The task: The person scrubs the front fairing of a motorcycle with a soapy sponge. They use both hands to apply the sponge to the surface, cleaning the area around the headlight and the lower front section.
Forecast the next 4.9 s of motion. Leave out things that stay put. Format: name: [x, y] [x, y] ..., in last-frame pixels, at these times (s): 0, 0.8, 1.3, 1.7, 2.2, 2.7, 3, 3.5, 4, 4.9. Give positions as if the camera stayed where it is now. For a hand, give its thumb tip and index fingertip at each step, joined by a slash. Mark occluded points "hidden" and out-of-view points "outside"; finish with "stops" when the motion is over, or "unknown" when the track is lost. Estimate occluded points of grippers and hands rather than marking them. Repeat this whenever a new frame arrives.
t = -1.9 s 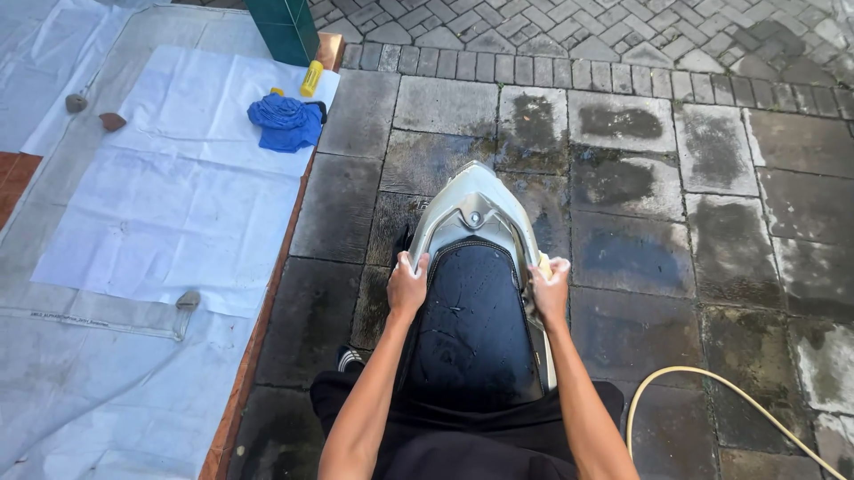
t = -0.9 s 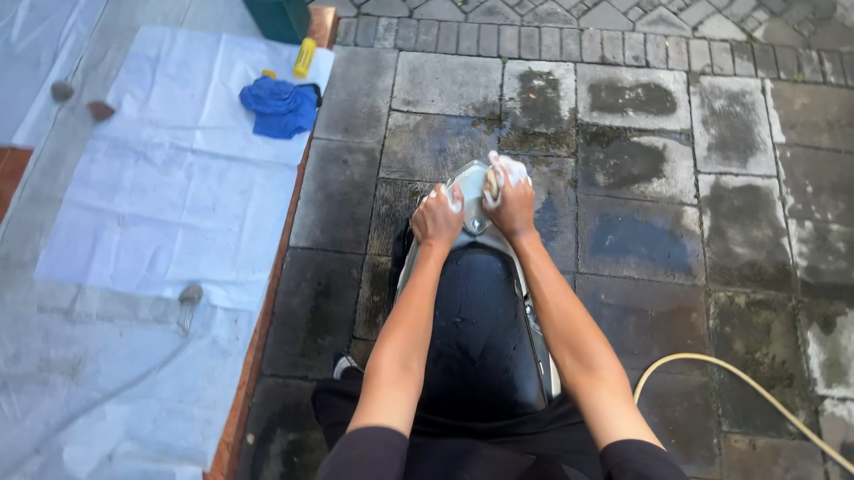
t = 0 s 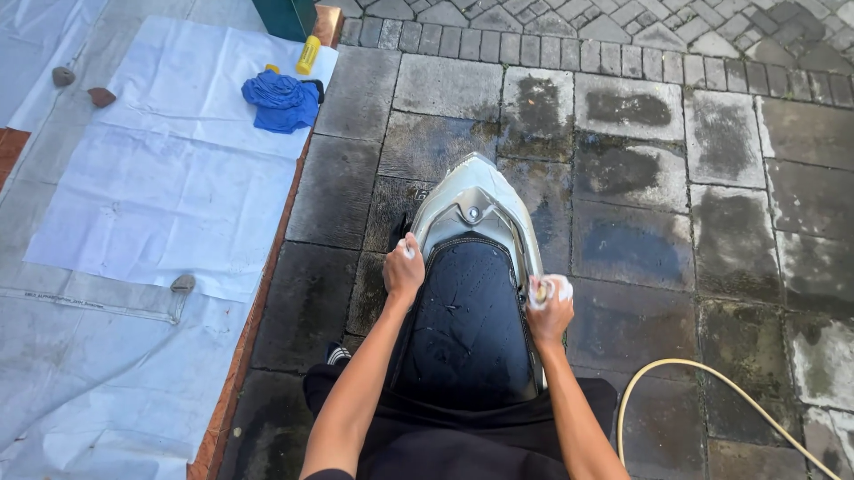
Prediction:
yellow soapy sponge: [542, 289] [475, 173] [522, 218] [545, 269] [547, 267] [506, 185] [500, 185] [485, 190] [469, 188] [488, 169]
left hand: [412, 237]/[414, 251] [443, 192]/[434, 199] [416, 218]/[417, 232] [412, 235]/[406, 249] [415, 241]/[405, 235] [507, 194]/[515, 175] [503, 184]/[507, 175] [486, 170]/[480, 171] [465, 190]/[452, 172] [484, 171]/[472, 168]
right hand: [530, 275]/[540, 284] [474, 166]/[479, 159] [516, 212]/[527, 207] [536, 260]/[541, 258] [561, 254]/[561, 256] [505, 183]/[504, 177] [494, 186]/[496, 184] [477, 201]/[491, 182] [474, 195]/[484, 198] [499, 202]/[499, 213]

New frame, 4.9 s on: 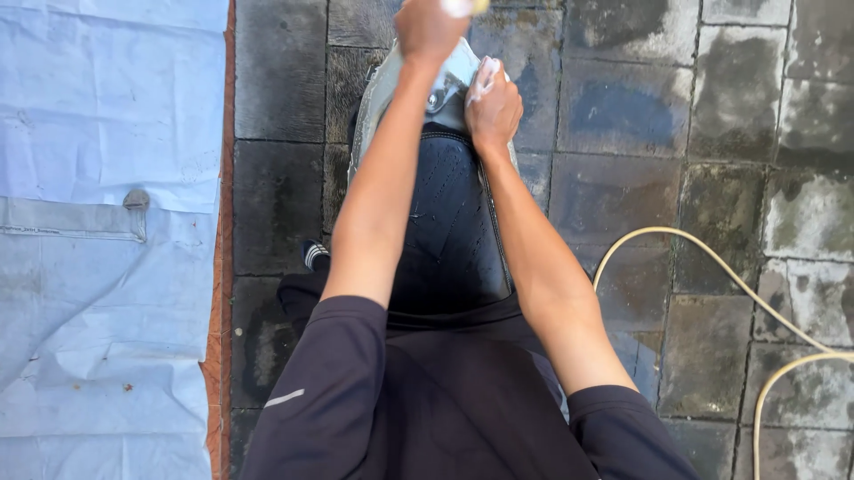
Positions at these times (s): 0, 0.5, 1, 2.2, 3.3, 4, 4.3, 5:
yellow soapy sponge: [470, 7] [359, 97] [394, 70] [352, 154] outside [484, 31] [509, 56] [500, 53]
left hand: [465, 10]/[447, 6] [348, 92]/[359, 119] [387, 78]/[385, 52] [348, 147]/[360, 178] [461, 22]/[457, 14] [357, 93]/[374, 116] [342, 105]/[368, 128] [385, 56]/[369, 75]
right hand: [486, 63]/[485, 77] [487, 68]/[486, 83] [495, 71]/[492, 86] [488, 78]/[491, 91] [457, 33]/[456, 4] [497, 60]/[500, 32] [513, 87]/[520, 57] [492, 39]/[494, 26]

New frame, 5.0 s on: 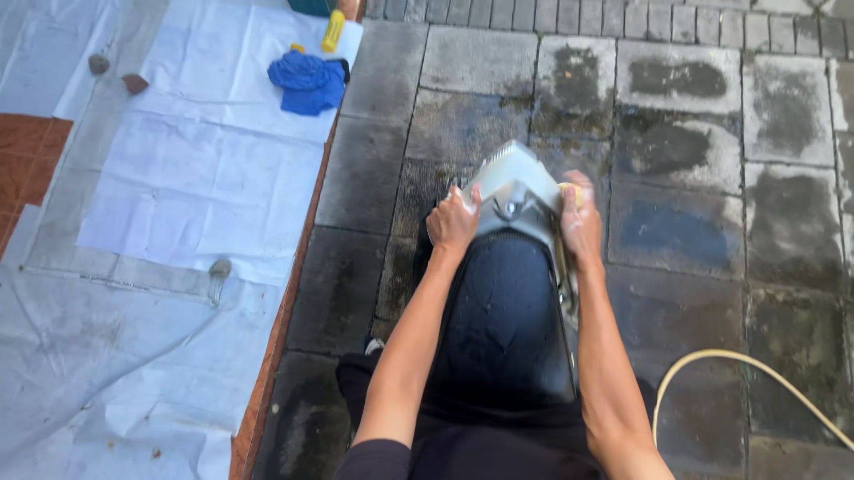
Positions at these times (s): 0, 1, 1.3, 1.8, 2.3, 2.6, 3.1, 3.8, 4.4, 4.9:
yellow soapy sponge: [574, 195] [578, 250] [587, 244] [540, 168] [536, 169] [578, 222] [594, 246] [542, 155] [573, 188] [592, 244]
left hand: [479, 189]/[461, 201] [430, 224]/[439, 238] [437, 230]/[447, 249] [493, 167]/[485, 179] [495, 174]/[486, 180] [470, 216]/[453, 223] [466, 221]/[446, 223] [518, 137]/[508, 159] [474, 187]/[472, 201] [450, 199]/[454, 213]
right hand: [569, 184]/[568, 175] [579, 240]/[569, 251] [584, 233]/[577, 238] [534, 160]/[538, 183] [529, 161]/[534, 178] [569, 215]/[568, 219] [589, 239]/[590, 237] [534, 142]/[543, 149] [562, 180]/[567, 194] [587, 234]/[581, 243]

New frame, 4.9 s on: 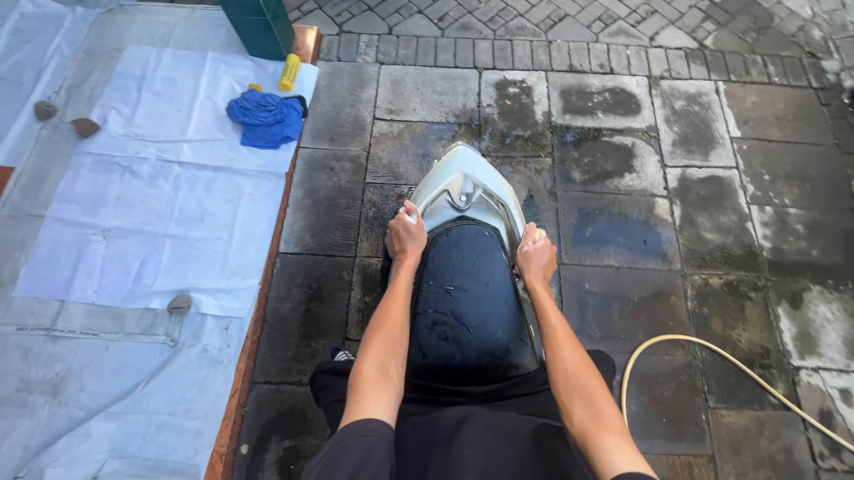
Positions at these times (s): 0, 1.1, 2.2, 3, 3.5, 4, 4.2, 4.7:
yellow soapy sponge: [536, 235] [487, 149] [475, 168] [539, 250] [485, 175] [479, 179] [486, 173] [474, 154]
left hand: [411, 204]/[416, 220] [410, 195]/[416, 210] [410, 197]/[416, 216] [412, 197]/[416, 211] [421, 187]/[418, 194] [418, 185]/[416, 196] [420, 187]/[418, 199] [413, 187]/[418, 203]
right hand: [531, 225]/[529, 236] [474, 152]/[493, 145] [482, 196]/[474, 142] [520, 250]/[542, 238] [465, 161]/[481, 176] [470, 152]/[481, 162] [470, 167]/[489, 166] [468, 152]/[480, 164]

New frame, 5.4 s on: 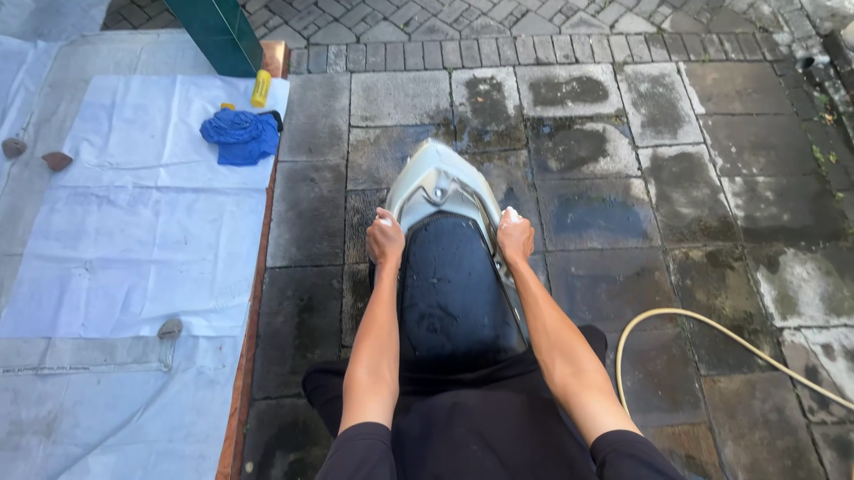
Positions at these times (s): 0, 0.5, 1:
yellow soapy sponge: [510, 216] [510, 211] [467, 163]
left hand: [382, 212]/[395, 229] [379, 217]/[391, 235] [414, 151]/[418, 174]
right hand: [507, 209]/[505, 224] [509, 200]/[507, 214] [464, 159]/[471, 173]

